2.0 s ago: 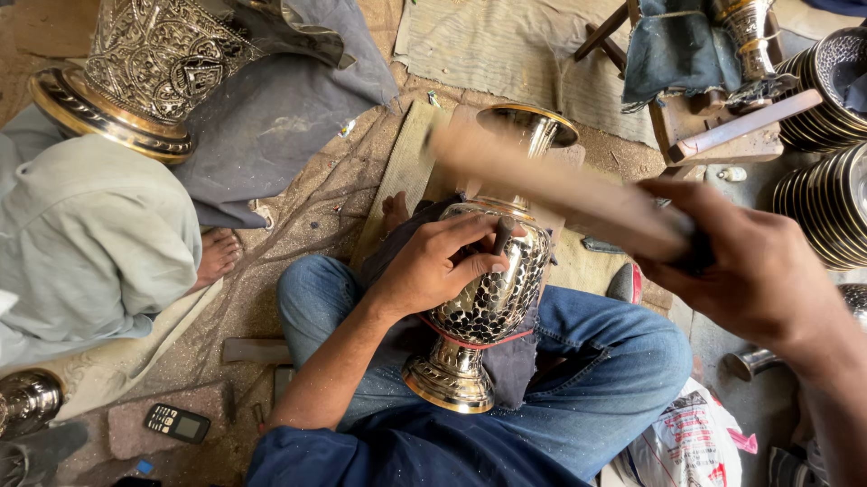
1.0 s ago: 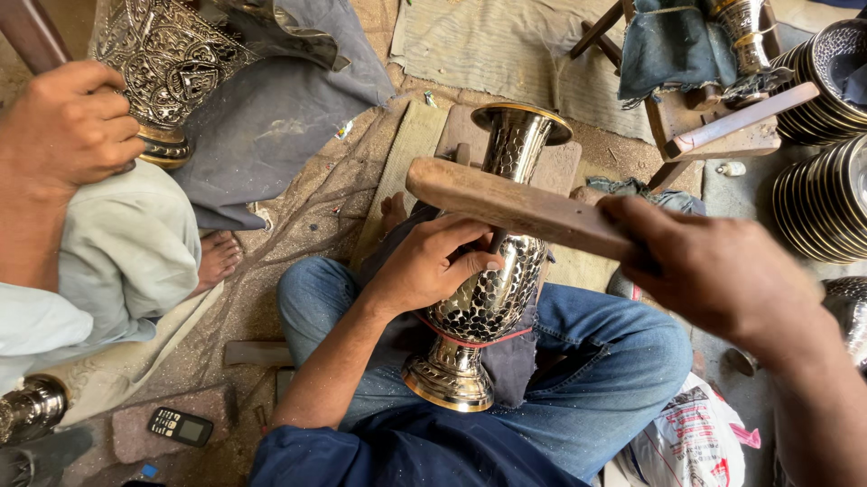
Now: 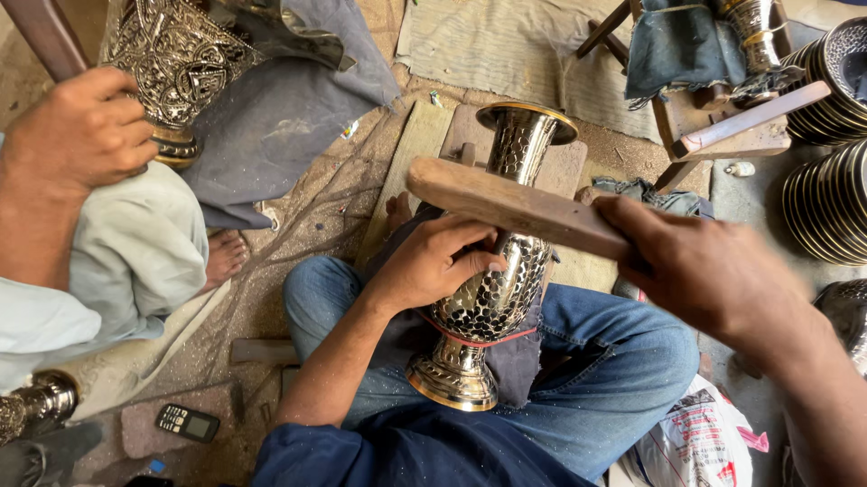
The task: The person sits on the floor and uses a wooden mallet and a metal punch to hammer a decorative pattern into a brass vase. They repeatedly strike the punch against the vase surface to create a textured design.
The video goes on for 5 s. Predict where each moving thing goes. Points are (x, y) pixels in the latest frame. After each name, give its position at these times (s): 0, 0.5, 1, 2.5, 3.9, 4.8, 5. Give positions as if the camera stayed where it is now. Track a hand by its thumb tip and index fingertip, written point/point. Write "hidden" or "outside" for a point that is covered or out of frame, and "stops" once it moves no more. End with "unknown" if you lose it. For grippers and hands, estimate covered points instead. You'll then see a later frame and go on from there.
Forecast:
flat wooden mallet stick: (576, 226) (624, 209) (643, 260) (697, 261) (734, 150) (789, 131) (650, 169)
metal punch: (500, 243) (498, 240) (500, 240) (495, 216) (511, 215) (492, 230) (492, 224)
left hand: (503, 264)/(504, 227) (501, 268)/(514, 228) (501, 269)/(512, 225) (512, 237)/(513, 200) (522, 235)/(525, 194) (514, 243)/(505, 221) (510, 240)/(502, 212)
right hand: (634, 265)/(624, 230) (621, 288)/(657, 238) (696, 322)/(711, 279) (689, 323)/(729, 290) (669, 225)/(704, 183) (729, 191)/(789, 157) (666, 253)/(701, 187)

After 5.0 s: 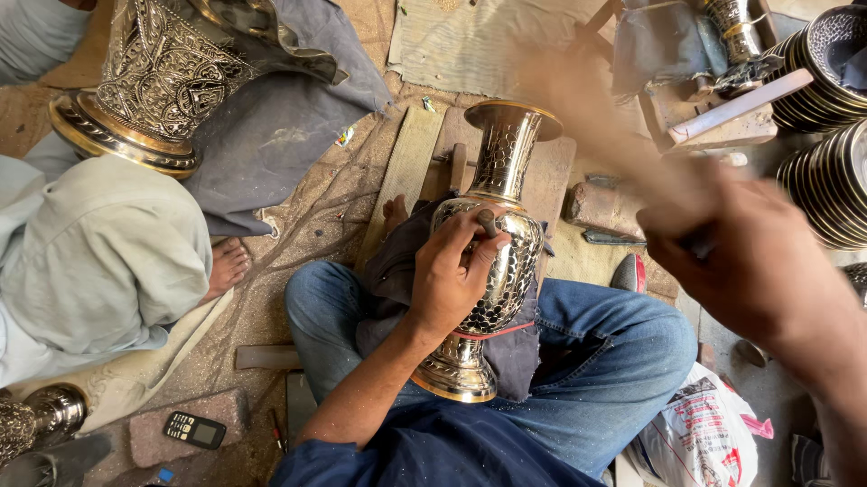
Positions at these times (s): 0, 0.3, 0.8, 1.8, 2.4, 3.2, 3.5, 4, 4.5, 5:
flat wooden mallet stick: (637, 162) (622, 204) (606, 206) (689, 202) (660, 250) (701, 199) (754, 148) (649, 219) (681, 188) (662, 187)
metal punch: (486, 223) (491, 227) (496, 222) (500, 222) (501, 224) (514, 216) (515, 212) (512, 211) (519, 212) (501, 210)
left hand: (505, 238)/(496, 211) (507, 240)/(500, 219) (510, 242)/(503, 212) (511, 238)/(504, 222) (513, 237)/(507, 203) (519, 235)/(521, 193) (521, 236)/(521, 197) (516, 231)/(521, 196) (519, 233)/(526, 191) (510, 231)/(507, 192)
right hand: (657, 244)/(687, 178) (660, 229)/(658, 202) (667, 260)/(687, 223) (700, 260)/(735, 217) (714, 300)/(716, 249) (695, 270)/(741, 250) (662, 241)/(688, 223) (699, 269)/(721, 244) (682, 253)/(718, 229) (691, 214)/(704, 192)

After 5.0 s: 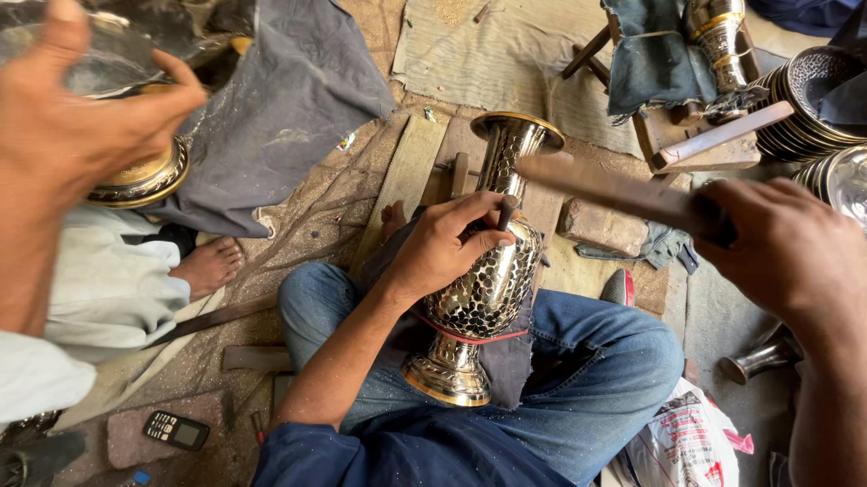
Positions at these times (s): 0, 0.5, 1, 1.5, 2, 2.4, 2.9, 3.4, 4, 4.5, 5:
flat wooden mallet stick: (657, 203) (593, 162) (601, 169) (662, 130) (698, 137) (669, 208) (653, 271) (680, 232) (678, 244) (689, 257) (652, 266)
metal punch: (505, 216) (508, 213) (511, 214) (515, 214) (516, 214) (516, 215) (520, 228) (508, 223) (509, 217) (517, 219) (521, 218)
left hand: (512, 238)/(512, 199) (515, 239)/(518, 201) (514, 241)/(522, 204) (516, 239)/(526, 202) (518, 240)/(528, 204) (517, 242)/(529, 203) (519, 249)/(528, 212) (509, 249)/(523, 213) (507, 243)/(523, 200) (512, 242)/(530, 206) (511, 244)/(533, 208)
right hand: (684, 229)/(697, 209) (625, 237)/(649, 212) (622, 237)/(648, 202) (624, 209)/(638, 184) (644, 230)/(668, 212) (672, 277)/(711, 260) (692, 327)/(723, 304) (684, 297)/(718, 265) (696, 315)/(723, 278) (669, 305)/(703, 274) (676, 335)/(694, 277)

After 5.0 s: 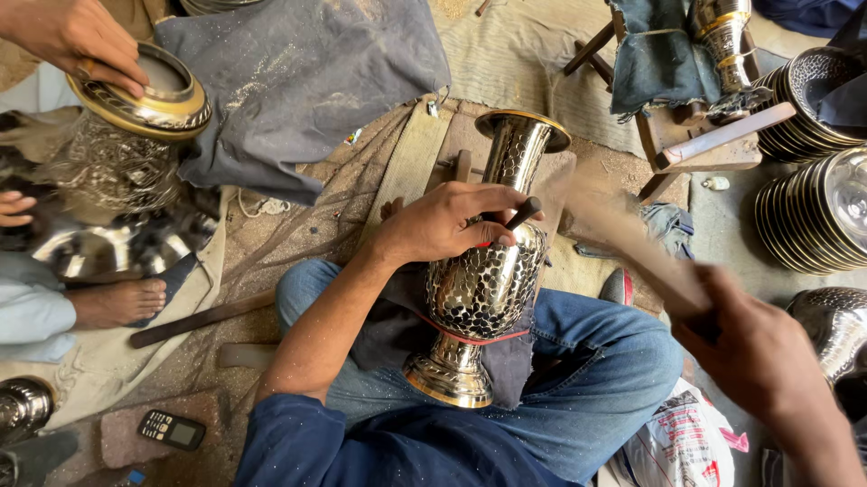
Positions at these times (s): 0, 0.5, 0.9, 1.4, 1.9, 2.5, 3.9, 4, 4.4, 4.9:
flat wooden mallet stick: (650, 264) (661, 275) (669, 283) (714, 233) (623, 234) (649, 184) (529, 124) (587, 188) (543, 163) (584, 192)
metal punch: (522, 216) (521, 226) (522, 232) (515, 221) (511, 216) (464, 207) (465, 210) (469, 218) (466, 213) (467, 221)
left hand: (512, 242)/(533, 206) (512, 244)/(536, 209) (511, 249)/(537, 218) (510, 242)/(528, 204) (506, 243)/(527, 199) (479, 227)/(475, 203) (480, 233)/(479, 202) stops
right hand: (675, 332)/(693, 274) (671, 337)/(699, 271) (677, 348)/(708, 286) (698, 313)/(745, 269) (645, 291)/(659, 243) (645, 252)/(672, 211) (562, 178)/(580, 144) (598, 194)/(592, 180) (596, 199)/(597, 160) (597, 205)/(600, 195)

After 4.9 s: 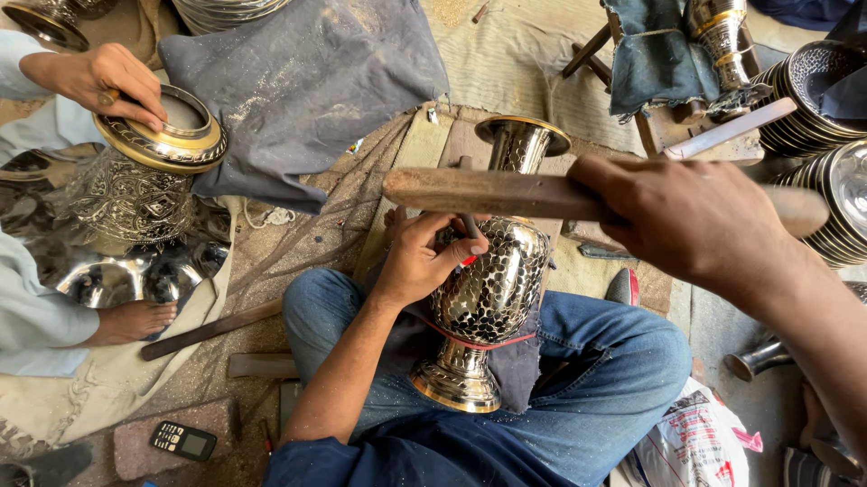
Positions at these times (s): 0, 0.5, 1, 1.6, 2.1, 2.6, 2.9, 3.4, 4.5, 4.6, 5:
flat wooden mallet stick: (589, 199) (595, 202) (573, 181) (597, 208) (603, 213) (608, 226) (607, 219) (608, 235) (633, 233) (775, 221) (619, 264)
metal punch: (471, 229) (474, 225) (476, 223) (482, 228) (484, 231) (488, 234) (491, 232) (493, 238) (509, 245) (508, 246) (499, 251)
left hand: (484, 245)/(485, 214) (485, 244)/(485, 217) (488, 246)/(491, 214) (491, 251)/(497, 215) (490, 250)/(501, 220) (492, 255)/(508, 225) (490, 253)/(506, 223) (494, 260)/(517, 233) (495, 263)/(520, 242) stops
right hand: (602, 213)/(605, 202) (610, 210)/(616, 199) (633, 230)/(643, 206) (602, 223)/(611, 202) (624, 232)/(630, 219) (629, 246)/(639, 229) (624, 238)/(626, 207) (634, 261)/(635, 231) (649, 268)/(666, 231) (666, 250)/(671, 238) (647, 286)/(652, 260)

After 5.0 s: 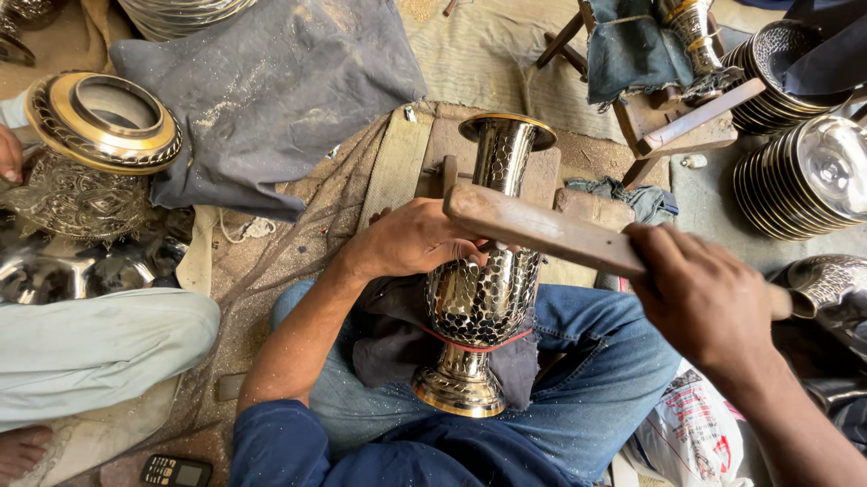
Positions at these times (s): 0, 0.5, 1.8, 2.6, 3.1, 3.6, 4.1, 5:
flat wooden mallet stick: (606, 252) (692, 244) (541, 228) (553, 239) (563, 241) (565, 248) (581, 254) (635, 208)
metal punch: (488, 246) (414, 195) (464, 255) (465, 260) (467, 259) (473, 264) (477, 262) (476, 245)
left hand: (487, 256)/(509, 238) (429, 215)/(425, 179) (478, 272)/(478, 240) (477, 277)/(478, 255) (477, 279)/(487, 243) (481, 287)/(490, 251) (482, 285)/(488, 257) (481, 270)/(488, 239)
right hand: (633, 272)/(637, 246) (611, 296)/(628, 269) (606, 251)/(608, 217) (609, 268)/(612, 230) (614, 264)/(616, 233) (613, 269)/(624, 230) (631, 295)/(638, 250) (659, 280)/(686, 233)

